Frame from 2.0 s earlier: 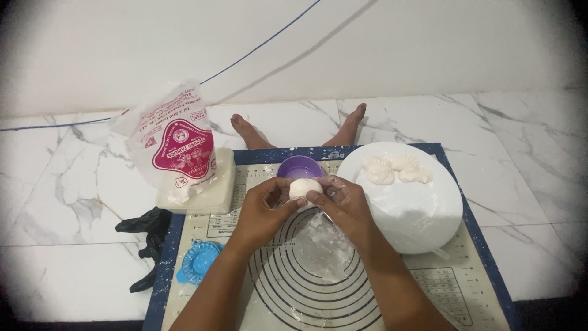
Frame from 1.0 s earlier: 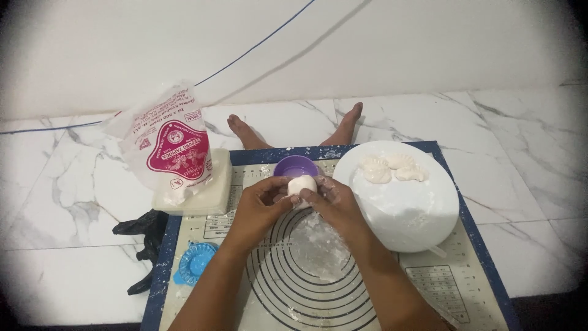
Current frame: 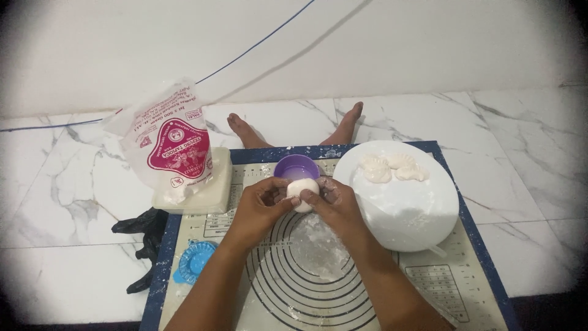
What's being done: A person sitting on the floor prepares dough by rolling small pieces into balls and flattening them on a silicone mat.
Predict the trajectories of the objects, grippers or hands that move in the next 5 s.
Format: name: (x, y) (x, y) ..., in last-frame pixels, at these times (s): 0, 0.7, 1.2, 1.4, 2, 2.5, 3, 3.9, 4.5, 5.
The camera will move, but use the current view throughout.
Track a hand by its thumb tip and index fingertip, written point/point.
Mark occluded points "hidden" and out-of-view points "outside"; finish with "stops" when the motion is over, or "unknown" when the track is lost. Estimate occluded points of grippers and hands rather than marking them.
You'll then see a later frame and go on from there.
white dough piece: (302, 195) (306, 192) (302, 194) (300, 198) (298, 199) (301, 193) (300, 193) (336, 184) stops
left hand: (296, 203)/(295, 188) (301, 204)/(295, 188) (301, 202)/(295, 187) (302, 204)/(299, 188) (299, 203)/(296, 189) (297, 199)/(293, 185) (298, 201)/(293, 186) (282, 181)/(282, 168) stops
right hand: (302, 191)/(304, 193) (307, 186)/(306, 189) (305, 188)/(306, 190) (313, 188)/(308, 196) (310, 189)/(303, 193) (308, 190)/(304, 182) (303, 188)/(300, 183) (336, 171)/(338, 168) (350, 168)/(331, 160) (346, 172)/(331, 159)

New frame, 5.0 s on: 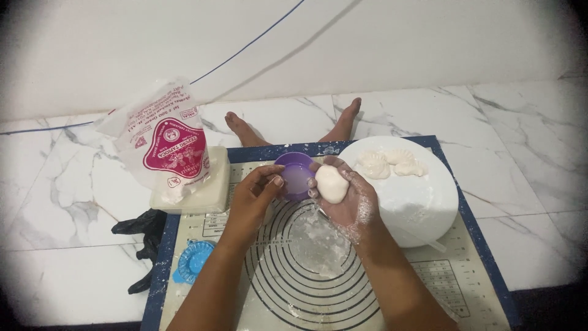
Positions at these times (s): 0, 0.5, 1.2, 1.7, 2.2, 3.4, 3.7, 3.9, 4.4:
white dough piece: (332, 184) (331, 185) (328, 184) (326, 186) (312, 193) (302, 190) (302, 191) (305, 186) (307, 185)
left hand: (280, 180)/(282, 168) (280, 180)/(283, 167) (280, 180)/(283, 169) (279, 179)/(282, 168) (311, 200)/(309, 184) (298, 192)/(294, 185) (299, 193)/(296, 185) (307, 202)/(299, 181) (302, 195)/(297, 176)
right hand: (345, 170)/(330, 157) (349, 160)/(337, 172) (340, 169)/(329, 165) (335, 171)/(322, 161) (315, 182)/(301, 162) (306, 186)/(302, 181) (304, 186)/(302, 182) (310, 182)/(306, 178) (313, 180)/(311, 175)

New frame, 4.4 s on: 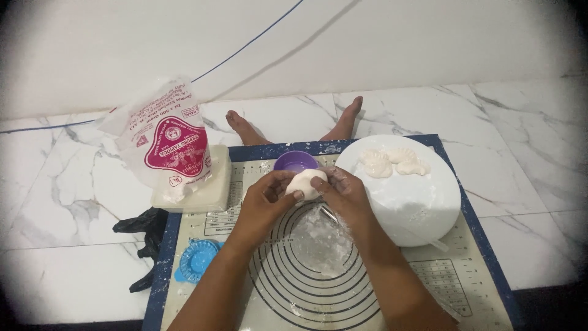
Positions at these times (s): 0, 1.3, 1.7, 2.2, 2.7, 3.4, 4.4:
left hand: (302, 194)/(297, 175) (299, 195)/(295, 181) (299, 196)/(295, 182) (303, 196)/(298, 170) (302, 201)/(295, 174) (304, 202)/(299, 177) (298, 196)/(285, 165)
right hand: (313, 179)/(311, 174) (309, 178)/(307, 183) (307, 181)/(307, 183) (309, 178)/(307, 179) (310, 180)/(309, 182) (307, 185)/(304, 188) (303, 192)/(306, 186)

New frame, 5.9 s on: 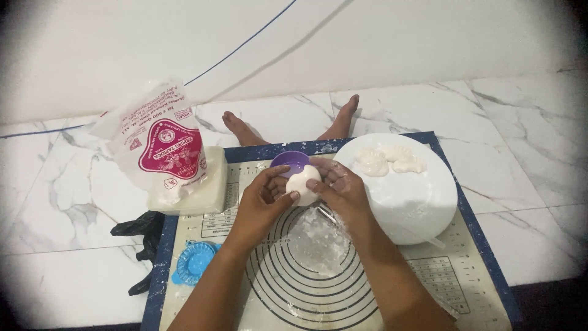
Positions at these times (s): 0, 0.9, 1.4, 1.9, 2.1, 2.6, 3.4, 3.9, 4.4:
white dough piece: (304, 186) (307, 190) (300, 191) (301, 194) (302, 195) (301, 192) (304, 198) (309, 192) (321, 184)
left hand: (298, 197)/(289, 167) (302, 200)/(293, 174) (294, 195)/(291, 175) (300, 199)/(294, 180) (299, 200)/(295, 181) (296, 194)/(293, 181) (293, 189)/(293, 179) (240, 193)/(240, 178) (204, 257)/(190, 244)
right hand: (307, 184)/(311, 161) (305, 183)/(314, 161) (299, 190)/(305, 172) (303, 190)/(303, 177) (301, 191)/(305, 179) (300, 189)/(302, 173) (301, 190)/(301, 184) (316, 187)/(311, 172) (330, 177)/(323, 165)

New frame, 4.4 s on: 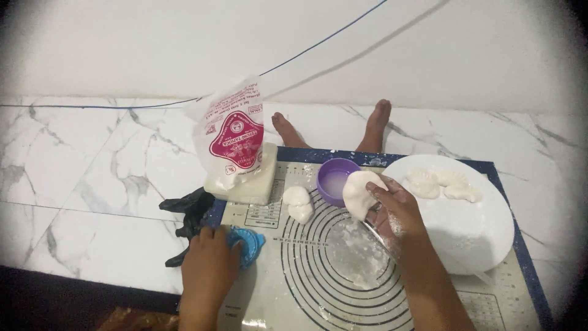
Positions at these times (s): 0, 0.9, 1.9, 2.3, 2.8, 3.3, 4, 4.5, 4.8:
white dough piece: (363, 194) (360, 192) (353, 204) (354, 204) (353, 204) (350, 205) (356, 211) (359, 202) (360, 201)
blue plastic dumpling mold: (240, 248) (306, 211) (343, 193) (343, 202) (343, 203) (343, 204) (342, 196) (340, 203) (340, 201)
left hand: (238, 247)/(226, 232) (287, 219)/(290, 198) (335, 203)/(336, 185) stops
right hand: (374, 188)/(367, 175) (363, 197)/(362, 175) (354, 201)/(357, 189) (355, 194)/(365, 184) (357, 190)/(368, 188) (349, 194)/(362, 187) (356, 200)/(367, 189) (367, 188)/(381, 180) (369, 189)/(382, 179)

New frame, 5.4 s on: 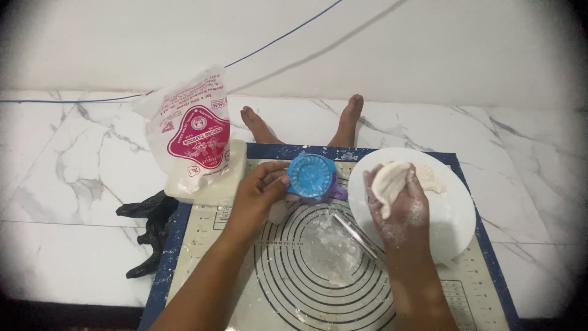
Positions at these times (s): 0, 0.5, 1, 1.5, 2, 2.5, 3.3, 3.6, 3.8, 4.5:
white dough piece: (390, 186) (380, 189) (361, 197) (357, 196) (344, 208) (330, 218) (315, 191) (318, 198) (329, 189) (356, 210)
blue plastic dumpling mold: (311, 177) (282, 207) (265, 267) stops
left hand: (286, 179)/(286, 162) (259, 184)/(269, 176) (260, 234)/(266, 227) (281, 209)/(289, 202) (324, 228)/(335, 211) (311, 207)/(326, 203) (312, 201)/(308, 178) (315, 208)/(309, 186) (289, 179)/(298, 176) (273, 169)/(288, 170)
right hand: (415, 174)/(405, 163) (415, 176)/(392, 156) (367, 198)/(374, 169) (361, 200)/(375, 175) (358, 203)/(354, 184) (335, 212)/(321, 204) (307, 220)/(328, 169) (311, 211)/(320, 181) (326, 195)/(341, 165) (371, 182)/(361, 204)

